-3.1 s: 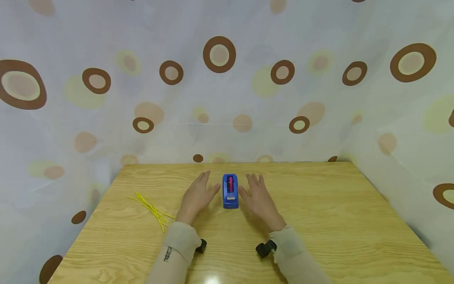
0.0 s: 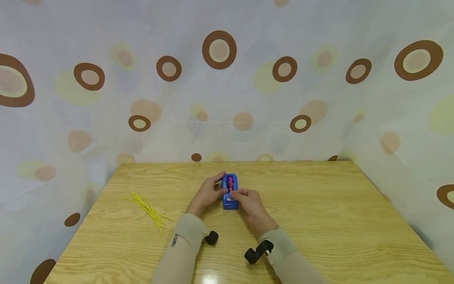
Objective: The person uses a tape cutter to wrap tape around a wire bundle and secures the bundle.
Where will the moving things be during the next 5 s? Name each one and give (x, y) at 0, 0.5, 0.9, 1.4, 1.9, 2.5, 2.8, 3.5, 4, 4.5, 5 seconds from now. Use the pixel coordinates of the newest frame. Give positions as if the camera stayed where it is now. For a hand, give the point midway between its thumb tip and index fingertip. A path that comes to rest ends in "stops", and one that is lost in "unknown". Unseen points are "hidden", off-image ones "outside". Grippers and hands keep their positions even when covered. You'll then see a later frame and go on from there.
strip of clear tape: hidden hidden (232, 196) (232, 201) (232, 204) (233, 207) (233, 208) (232, 212) stops
right hand: (236, 190) (237, 195) (237, 199) (238, 205) (238, 210) (238, 211) (239, 214) (239, 221) stops

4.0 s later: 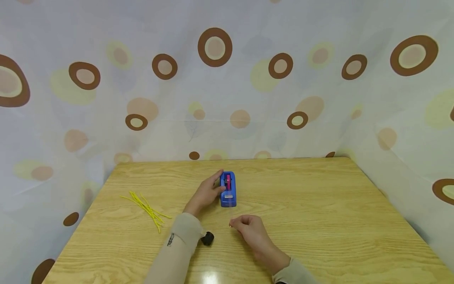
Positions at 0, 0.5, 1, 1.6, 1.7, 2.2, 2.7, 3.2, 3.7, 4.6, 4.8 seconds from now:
left hand: (230, 176) (227, 176) (225, 178) (221, 177) (219, 177) (214, 178) (209, 177) (203, 176) (197, 178) (184, 179) (182, 178)

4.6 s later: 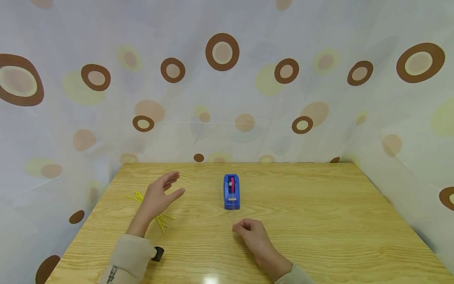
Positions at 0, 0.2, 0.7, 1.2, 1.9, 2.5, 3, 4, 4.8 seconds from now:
left hand: (189, 180) (187, 179) (181, 180) (176, 181) (169, 184) (164, 185) (160, 191) (159, 197) (159, 200)

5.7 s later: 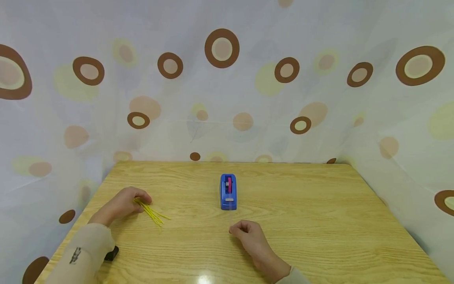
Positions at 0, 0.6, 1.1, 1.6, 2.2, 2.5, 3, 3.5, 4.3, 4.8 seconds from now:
yellow wire bundle: (147, 208) (148, 209) (149, 209) (151, 206) (151, 205) (151, 205) (150, 202) (149, 202) (146, 199) (150, 199)

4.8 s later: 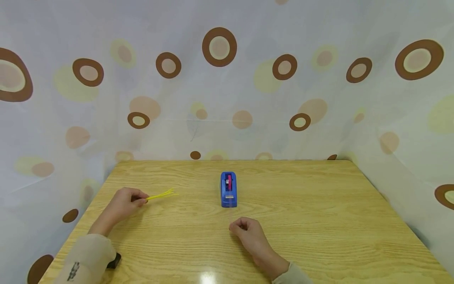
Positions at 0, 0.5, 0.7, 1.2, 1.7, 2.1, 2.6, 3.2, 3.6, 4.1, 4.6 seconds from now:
yellow wire bundle: (151, 198) (155, 198) (156, 198) (159, 198) (163, 200) (167, 205) (172, 207) (180, 208) (185, 211) (194, 212) (201, 211)
left hand: (156, 197) (159, 198) (159, 198) (162, 198) (166, 200) (169, 204) (175, 205) (183, 206) (187, 209) (195, 210) (202, 209)

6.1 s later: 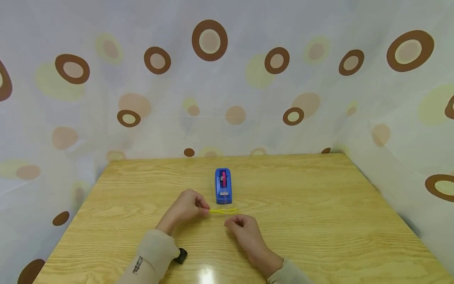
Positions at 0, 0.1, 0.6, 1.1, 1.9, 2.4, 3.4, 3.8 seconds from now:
yellow wire bundle: (215, 211) (215, 211) (222, 213) (227, 213) (229, 215) (229, 217) stops
left hand: (215, 208) (216, 208) (222, 210) (227, 210) (228, 212) (228, 214) stops

